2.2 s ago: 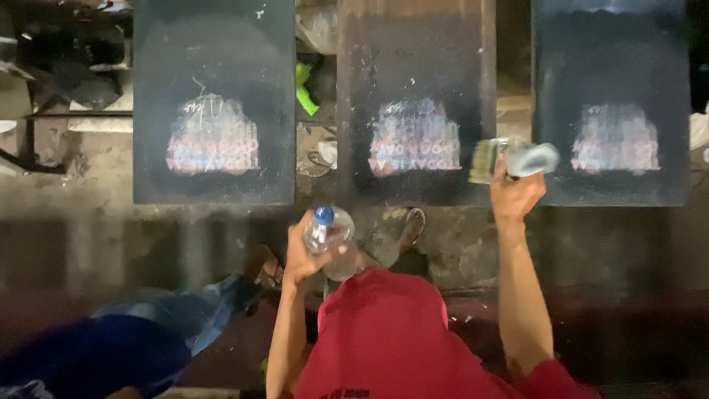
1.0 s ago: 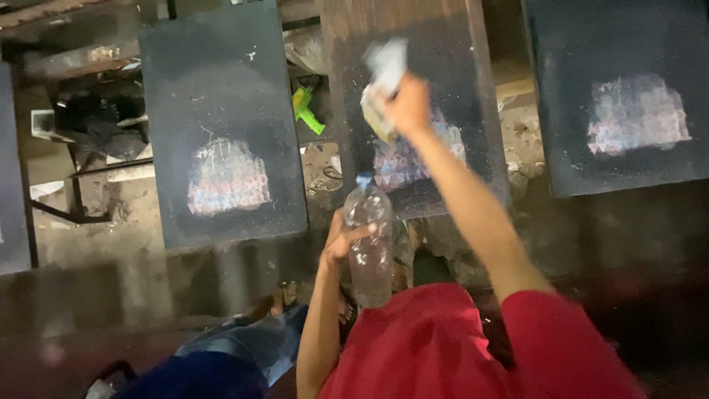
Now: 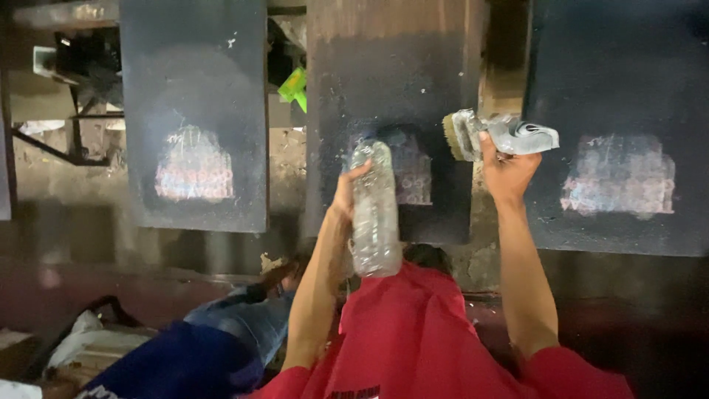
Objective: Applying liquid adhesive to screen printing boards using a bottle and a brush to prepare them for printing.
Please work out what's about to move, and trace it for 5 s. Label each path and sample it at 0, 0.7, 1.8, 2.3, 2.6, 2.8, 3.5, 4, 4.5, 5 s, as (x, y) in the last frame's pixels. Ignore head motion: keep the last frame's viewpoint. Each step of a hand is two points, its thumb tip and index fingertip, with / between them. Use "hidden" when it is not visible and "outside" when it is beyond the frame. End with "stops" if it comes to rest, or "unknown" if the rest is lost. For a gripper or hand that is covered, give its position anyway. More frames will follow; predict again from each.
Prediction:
clear plastic bottle with blue cap: (374, 206) (378, 256) (187, 231) (112, 198) (68, 178) (28, 160) (51, 136) (68, 130) (47, 140) (26, 150)
wide brush with grey wrapped handle: (496, 135) (468, 137) (301, 110) (423, 137) (293, 172) (339, 201) (282, 222) (469, 240) (355, 37) (285, 201)
left hand: (372, 163)/(382, 169) (382, 240)/(386, 220) (188, 238)/(177, 216) unknown
right hand: (484, 131)/(491, 135) (459, 132)/(473, 129) (309, 112)/(302, 103) (421, 143)/(424, 146) (295, 180)/(291, 175) (340, 195)/(344, 194) (280, 231)/(284, 221) (469, 230)/(472, 242) (358, 62)/(352, 28) (276, 209)/(281, 195)

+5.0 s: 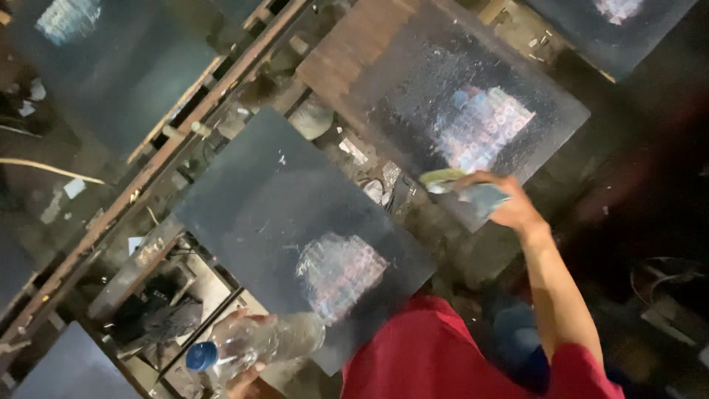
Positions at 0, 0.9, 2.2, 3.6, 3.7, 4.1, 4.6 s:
clear plastic bottle with blue cap: (260, 341) outside (266, 387) (323, 257) (306, 250) (321, 306) (349, 372)
wide brush with grey wrapped handle: (465, 190) (268, 245) (318, 386) (457, 347) (452, 336) (443, 318) outside
left hand: outside/(245, 381) outside (268, 374)/(276, 344) (329, 224)/(331, 215) (306, 214)/(309, 206) (322, 269)/(324, 261) (357, 338)/(368, 338)
right hand: (464, 204)/(457, 189) (267, 251)/(267, 243) (314, 396)/(316, 394) (444, 340)/(449, 339) (434, 330)/(442, 327) (431, 314)/(441, 308) (431, 396)/(437, 392)

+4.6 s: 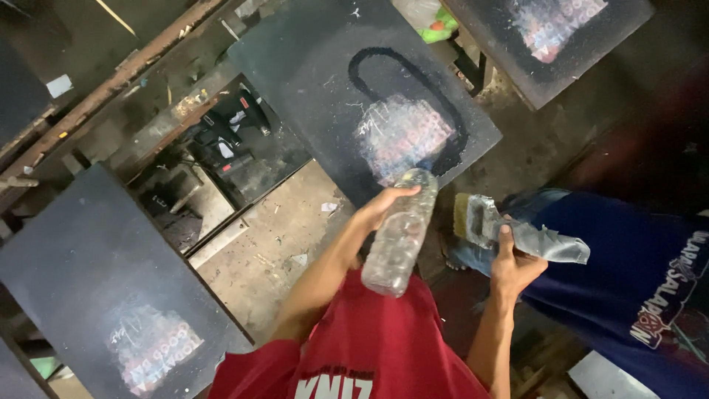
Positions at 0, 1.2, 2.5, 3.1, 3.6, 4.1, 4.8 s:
clear plastic bottle with blue cap: (400, 229) (355, 248) (341, 252) (321, 262) (320, 228) (308, 219) (304, 222)
wide brush with grey wrapped handle: (514, 233) (486, 197) (417, 129) (452, 28) (346, 61) (298, 87) (313, 38)
left hand: (418, 190)/(421, 201) (379, 210)/(366, 212) (353, 263)/(340, 234) (335, 268)/(316, 242) (334, 232)/(313, 210) (327, 218)/(308, 202) (324, 223)/(304, 210)
right hand: (502, 226)/(509, 221) (469, 189)/(479, 188) (433, 135)/(428, 128) (434, 51)/(448, 43) (338, 71)/(350, 77) (300, 96)/(298, 101) (320, 45)/(323, 36)

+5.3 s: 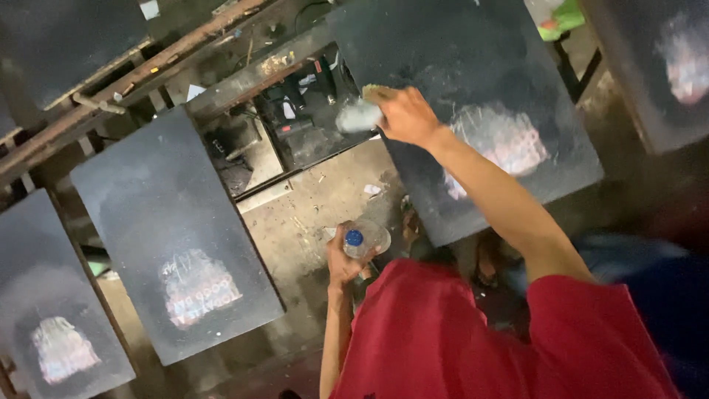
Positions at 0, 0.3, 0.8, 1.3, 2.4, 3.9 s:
clear plastic bottle with blue cap: (362, 239) (349, 276) (345, 303) (346, 282) (368, 266) (356, 248)
wide brush with grey wrapped handle: (366, 110) (418, 211) (452, 222) (362, 59) (435, 192) (506, 153)
left hand: (373, 249)/(355, 225) (358, 286)/(345, 259) (353, 317)/(346, 287) (356, 295)/(341, 268) (378, 280)/(374, 248) (367, 261)/(362, 233)
right hand: (379, 116)/(368, 102) (419, 221)/(412, 205) (441, 225)/(457, 226) (360, 67)/(368, 49) (432, 189)/(434, 194) (504, 165)/(510, 171)

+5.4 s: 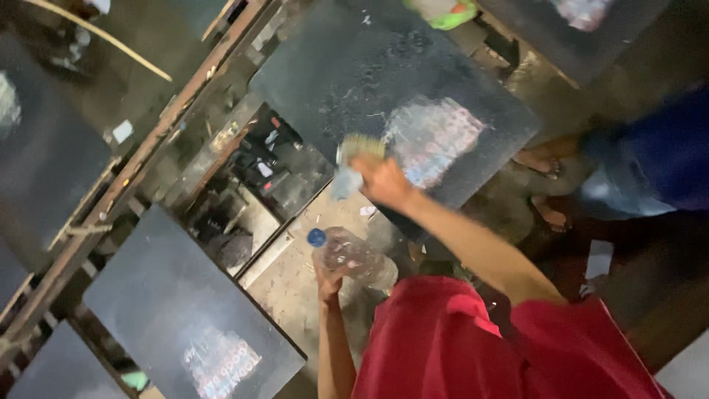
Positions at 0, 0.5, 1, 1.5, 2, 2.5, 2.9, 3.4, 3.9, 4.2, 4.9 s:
clear plastic bottle with blue cap: (354, 259) (379, 260) (399, 215) (435, 175) (365, 192) (433, 235) (379, 256) (367, 264) (352, 259) (352, 258) (371, 266)
wide brush with grey wrapped handle: (354, 164) (490, 152) (487, 272) (576, 287) (532, 223) (549, 238) (510, 180) (444, 154) (341, 164) (406, 44) (475, 78)
left hand: (362, 257)/(347, 232) (385, 243)/(385, 213) (415, 179)/(415, 176) (451, 126)/(449, 134) (378, 143)/(374, 148) (461, 194)/(440, 194) (401, 232)/(375, 215) (382, 265)/(369, 244) (363, 259)/(347, 242) (364, 257)/(346, 239) (382, 266)/(367, 247)
right hand: (360, 171)/(355, 164) (490, 162)/(502, 160) (468, 276)/(482, 270) (566, 275)/(580, 282) (518, 225)/(541, 223) (536, 232)/(553, 235) (499, 184)/(509, 188) (434, 158)/(446, 160) (339, 167)/(342, 165) (389, 37)/(390, 25) (455, 80)/(461, 70)

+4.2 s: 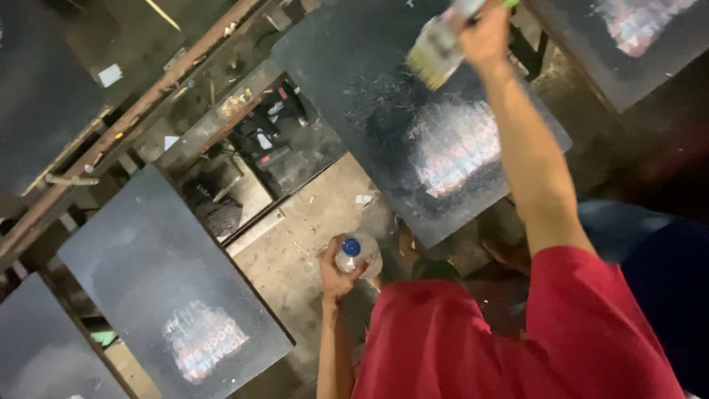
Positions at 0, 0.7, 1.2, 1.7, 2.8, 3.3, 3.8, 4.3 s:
clear plastic bottle with blue cap: (357, 255) (378, 267) (363, 322) (350, 335) (352, 262) (353, 260) (353, 252) (344, 292)
wide brush with grey wrapped handle: (449, 39) (518, 89) (401, 238) (463, 182) (288, 86) (521, 41) (446, 84) (503, 159)
left hand: (370, 256)/(353, 235) (389, 269)/(375, 247) (375, 323)/(365, 299) (362, 338)/(354, 315) (365, 263)/(349, 244) (363, 256)/(350, 241) (366, 254)/(353, 236) (352, 294)/(340, 275)
right hand: (432, 28)/(436, 14) (497, 89)/(505, 79) (409, 235)/(403, 225) (472, 188)/(481, 182) (310, 107)/(312, 91) (523, 30)/(546, 35) (456, 96)/(464, 88) (496, 157)/(506, 155)

